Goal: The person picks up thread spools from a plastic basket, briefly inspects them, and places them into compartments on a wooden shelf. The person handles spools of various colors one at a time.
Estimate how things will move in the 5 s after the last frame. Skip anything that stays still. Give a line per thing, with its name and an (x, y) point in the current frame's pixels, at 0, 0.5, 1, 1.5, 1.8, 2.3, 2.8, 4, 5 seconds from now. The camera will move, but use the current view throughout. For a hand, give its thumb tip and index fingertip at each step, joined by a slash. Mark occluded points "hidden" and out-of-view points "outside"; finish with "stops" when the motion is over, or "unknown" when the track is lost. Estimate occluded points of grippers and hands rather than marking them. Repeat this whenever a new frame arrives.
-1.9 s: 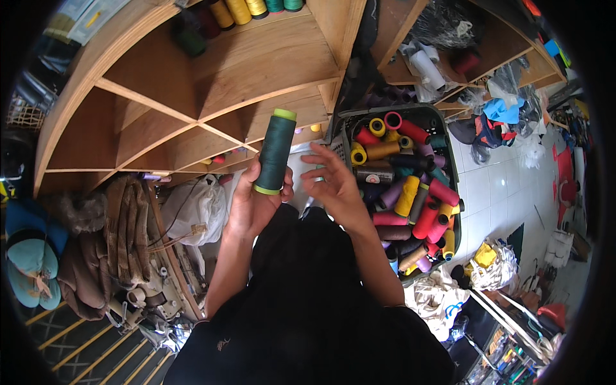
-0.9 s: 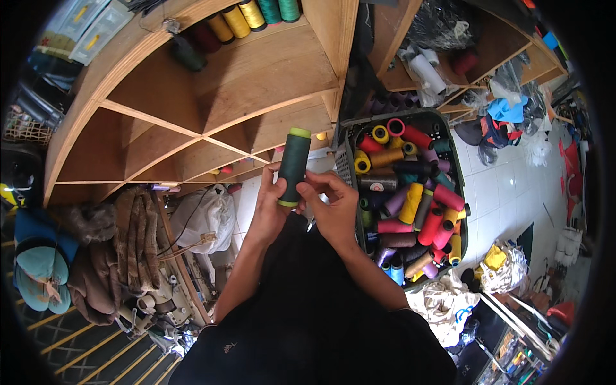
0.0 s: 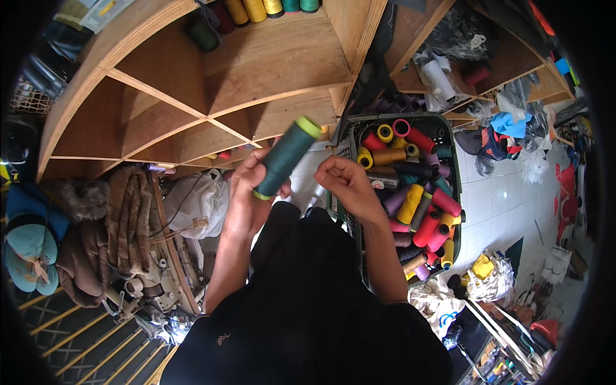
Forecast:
dark green thread spool with lime core: (287, 158) (284, 175) (289, 160) (264, 133) (265, 127) (261, 45) hidden (222, 27) (222, 27)
left hand: (261, 169)/(279, 153) (291, 193)/(276, 171) (277, 184)/(267, 172) (260, 154)/(250, 150) (260, 150)/(253, 145) (255, 77)/(243, 57) (240, 48)/(216, 35) (272, 134)/(297, 98) (300, 180)/(326, 183)
right hand: (316, 175)/(318, 178) (304, 169)/(317, 169) (308, 172)/(312, 169) (290, 166)/(295, 131) (260, 168)/(281, 123) (253, 61)/(266, 39) (232, 38)/(228, 24) (304, 119)/(287, 105) (348, 189)/(354, 170)

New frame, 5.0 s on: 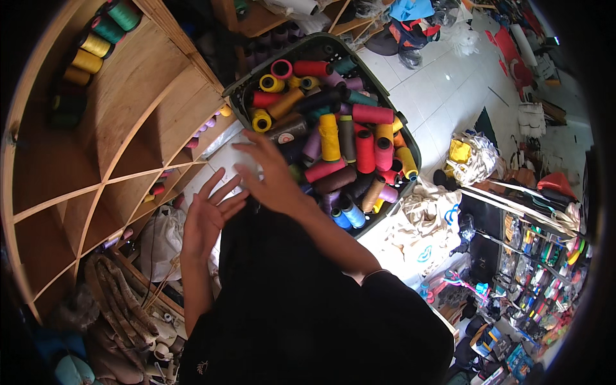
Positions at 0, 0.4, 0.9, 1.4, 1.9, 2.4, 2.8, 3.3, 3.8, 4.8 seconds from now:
dark navy thread spool: (321, 100) (320, 99) (315, 90) (209, 154) (166, 173) (198, 213) (156, 171) (200, 164) (238, 169) (293, 109)
left hand: (191, 190)/(225, 172) (195, 221)/(197, 219) (192, 222)/(195, 221) (195, 184)/(208, 155) (151, 197)/(166, 170) (175, 228)/(173, 205) (170, 190)/(138, 190) (172, 180)/(178, 182) (204, 173)/(222, 170) (197, 201)/(195, 203)
right hand: (242, 167)/(238, 145) (347, 102)/(338, 87) (334, 102)/(326, 82) (220, 189)/(218, 151) (189, 189)/(194, 181) (189, 181)/(196, 181) (170, 170)/(179, 161) (211, 171)/(220, 166) (256, 155)/(253, 125) (323, 85)/(332, 82)

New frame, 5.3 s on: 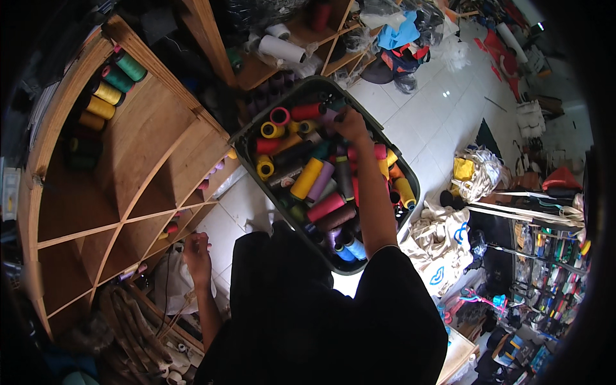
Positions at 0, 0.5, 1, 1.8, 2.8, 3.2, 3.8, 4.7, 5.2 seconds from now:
lilac thread spool: hidden (349, 121) (355, 108) (151, 199) (142, 203) (141, 207) (218, 252) (155, 230) (133, 214)
left hand: (203, 235)/(203, 240) (201, 237)/(203, 239) (207, 225)/(205, 224) (154, 237)/(154, 227) (165, 234)/(143, 237) (155, 241)/(145, 240) (208, 281)/(184, 259) (177, 251)/(154, 250) (163, 243)/(134, 256)
right hand: (324, 124)/(338, 116) (348, 119)/(354, 119) (372, 109)/(378, 108) (177, 251)/(177, 227) (202, 256)/(202, 252) (206, 252)/(208, 250) (185, 230)/(189, 223) (153, 236)/(145, 231) (163, 238)/(156, 218)

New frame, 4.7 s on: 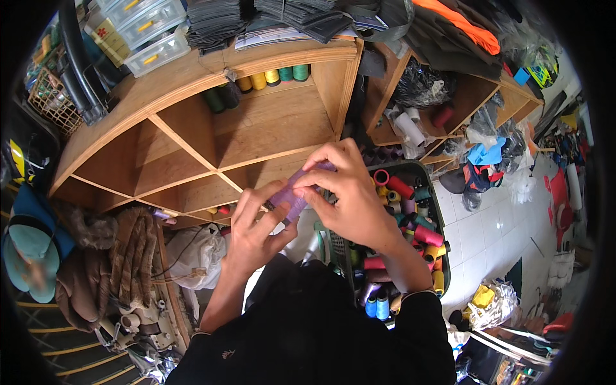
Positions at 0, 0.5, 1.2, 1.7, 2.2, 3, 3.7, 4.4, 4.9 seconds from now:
lilac thread spool: (300, 191) (286, 168) (284, 167) (281, 167) (285, 163) (279, 166) (277, 169) (252, 173) (261, 153)
left hand: (290, 218)/(287, 203) (288, 205)/(266, 196) (282, 202)/(254, 194) (247, 189)/(260, 188) (258, 185)/(268, 187) (247, 184)/(265, 182) (273, 187)/(281, 178) (259, 187)/(256, 180) (275, 169)/(265, 157)
right hand: (302, 193)/(301, 185) (304, 200)/(313, 183) (296, 188)/(300, 162) (298, 181)/(300, 158) (296, 180)/(299, 159) (303, 177)/(302, 160) (293, 189)/(295, 165) (283, 221)/(273, 204) (284, 193)/(296, 161)

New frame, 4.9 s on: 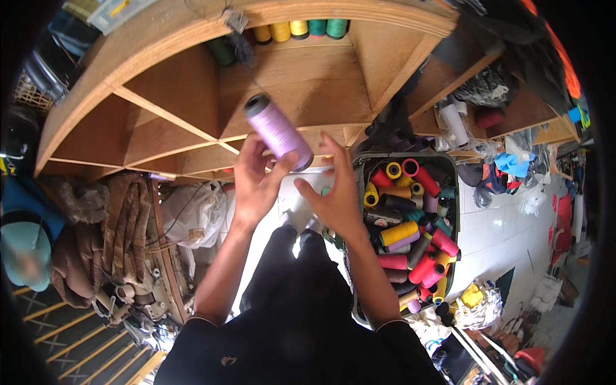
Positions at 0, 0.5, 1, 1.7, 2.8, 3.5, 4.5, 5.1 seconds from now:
lilac thread spool: (278, 133) (272, 36) (263, 42) stops
teal thread spool with black core: hidden hidden hidden hidden hidden (449, 188) (428, 209) (297, 192)
left hand: (294, 154)/(282, 134) (281, 55)/(264, 48) (276, 48)/(268, 36) (259, 149)/(279, 137) (221, 253)/(220, 253) (233, 258)/(232, 258) (324, 225)/(324, 187) (269, 206)/(281, 184)
right hand: (302, 181)/(322, 142) (274, 51)/(279, 42) (275, 35)/(269, 36) (267, 160)/(268, 137) (457, 202)/(461, 204) (455, 190)/(461, 192) (453, 226)/(456, 200) (358, 220)/(386, 185)

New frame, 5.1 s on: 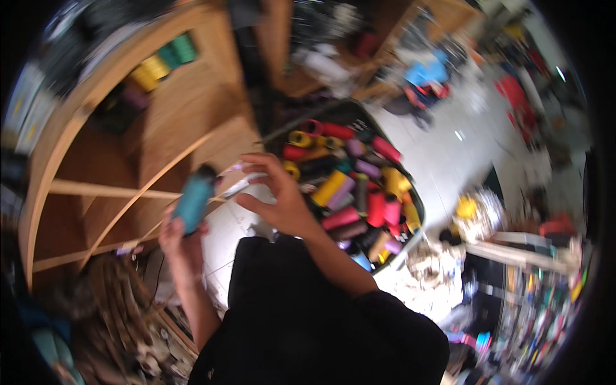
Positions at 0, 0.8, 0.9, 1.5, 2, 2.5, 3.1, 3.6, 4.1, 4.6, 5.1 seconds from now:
teal thread spool with black core: (194, 200) (189, 201) (188, 202) (196, 192) (169, 196) (144, 202) (120, 202) (116, 207) (116, 219) (118, 221) (113, 219)
pinkish-red thread spool: (386, 149) (377, 147) (371, 154) (369, 161) stops
left hand: (175, 220)/(183, 201) (169, 213)/(186, 207) (167, 216)/(184, 209) (168, 210)/(198, 205) (181, 223)/(160, 221) (159, 228)/(138, 225) (103, 230)/(123, 227) (102, 233)/(116, 230) (98, 244)/(112, 239) (98, 241)/(127, 226) (122, 242)/(116, 239)
right hand: (248, 195)/(255, 154) (382, 160)/(388, 148) (380, 168)/(383, 154) (207, 212)/(196, 167) (189, 205)/(179, 189) (155, 202)/(156, 196) (129, 207)/(120, 190) (124, 212)/(124, 208) (127, 224)/(130, 223) (125, 221)/(131, 212) (128, 234)/(107, 230)

